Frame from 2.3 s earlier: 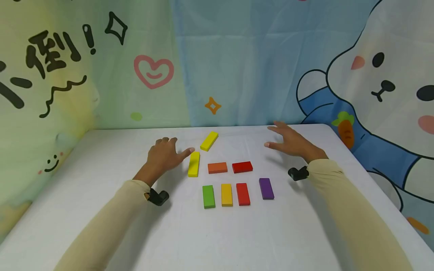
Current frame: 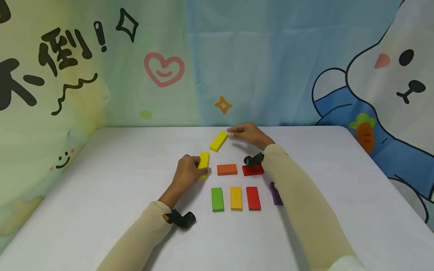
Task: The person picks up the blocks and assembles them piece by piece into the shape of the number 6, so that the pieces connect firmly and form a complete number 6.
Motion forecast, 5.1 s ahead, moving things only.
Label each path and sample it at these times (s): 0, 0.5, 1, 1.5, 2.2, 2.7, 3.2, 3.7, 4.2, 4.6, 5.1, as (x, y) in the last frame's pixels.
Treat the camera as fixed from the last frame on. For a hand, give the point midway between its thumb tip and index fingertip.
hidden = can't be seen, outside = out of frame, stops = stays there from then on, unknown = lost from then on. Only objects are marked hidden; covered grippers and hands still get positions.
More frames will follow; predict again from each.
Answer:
right hand: (235, 133) (231, 132) (231, 133) (227, 138) (230, 143) stops

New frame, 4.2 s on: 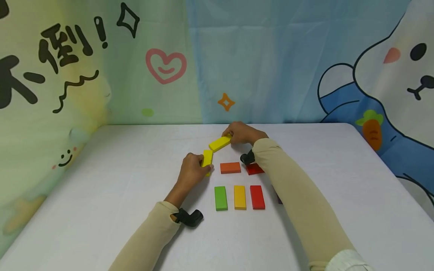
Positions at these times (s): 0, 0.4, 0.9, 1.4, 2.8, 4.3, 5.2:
right hand: (232, 139) (231, 139) (232, 139) (231, 139) (236, 152) (235, 168) (232, 171)

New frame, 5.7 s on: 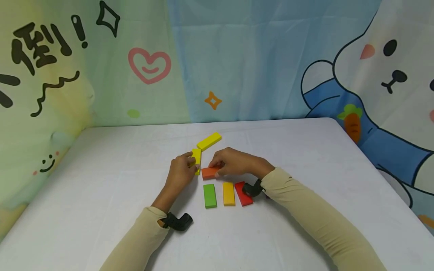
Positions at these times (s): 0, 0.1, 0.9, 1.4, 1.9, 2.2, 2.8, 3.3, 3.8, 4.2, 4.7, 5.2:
right hand: (218, 171) (217, 172) (216, 175) (215, 174) (219, 168) (224, 166) (237, 165) (245, 164) (245, 165) (246, 166) (246, 168) (244, 170)

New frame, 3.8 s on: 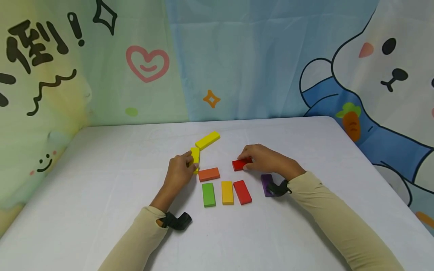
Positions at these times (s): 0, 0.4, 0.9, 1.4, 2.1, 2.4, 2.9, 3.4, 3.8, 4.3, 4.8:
red block: (242, 164) (242, 164) (242, 166) (240, 168) (237, 170) (235, 172) (233, 172) stops
right hand: (244, 164) (245, 165) (245, 166) (243, 169) (240, 171) (238, 172) (235, 173) stops

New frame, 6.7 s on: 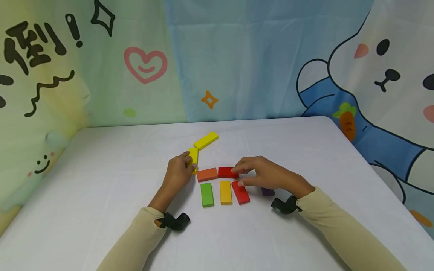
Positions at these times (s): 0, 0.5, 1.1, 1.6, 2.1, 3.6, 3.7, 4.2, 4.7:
red block: (241, 193) (241, 193) (241, 192) (240, 193) (242, 193) (248, 185) (249, 185) stops
right hand: (239, 178) (244, 186) (243, 190) (243, 192) (244, 193) (251, 184) (251, 184) (248, 181) (249, 179)

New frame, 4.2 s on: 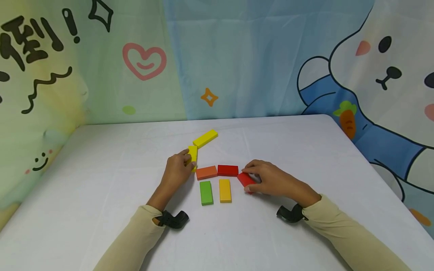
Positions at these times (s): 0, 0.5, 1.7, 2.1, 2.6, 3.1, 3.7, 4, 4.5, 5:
purple block: (265, 183) (265, 183) (265, 183) (267, 184) (269, 186) (270, 189) (270, 191) (268, 193) (264, 198) (255, 203)
right hand: (247, 179) (248, 177) (258, 170) (267, 177) (272, 183) (274, 187) (273, 190) (271, 193) (267, 199) (258, 203)

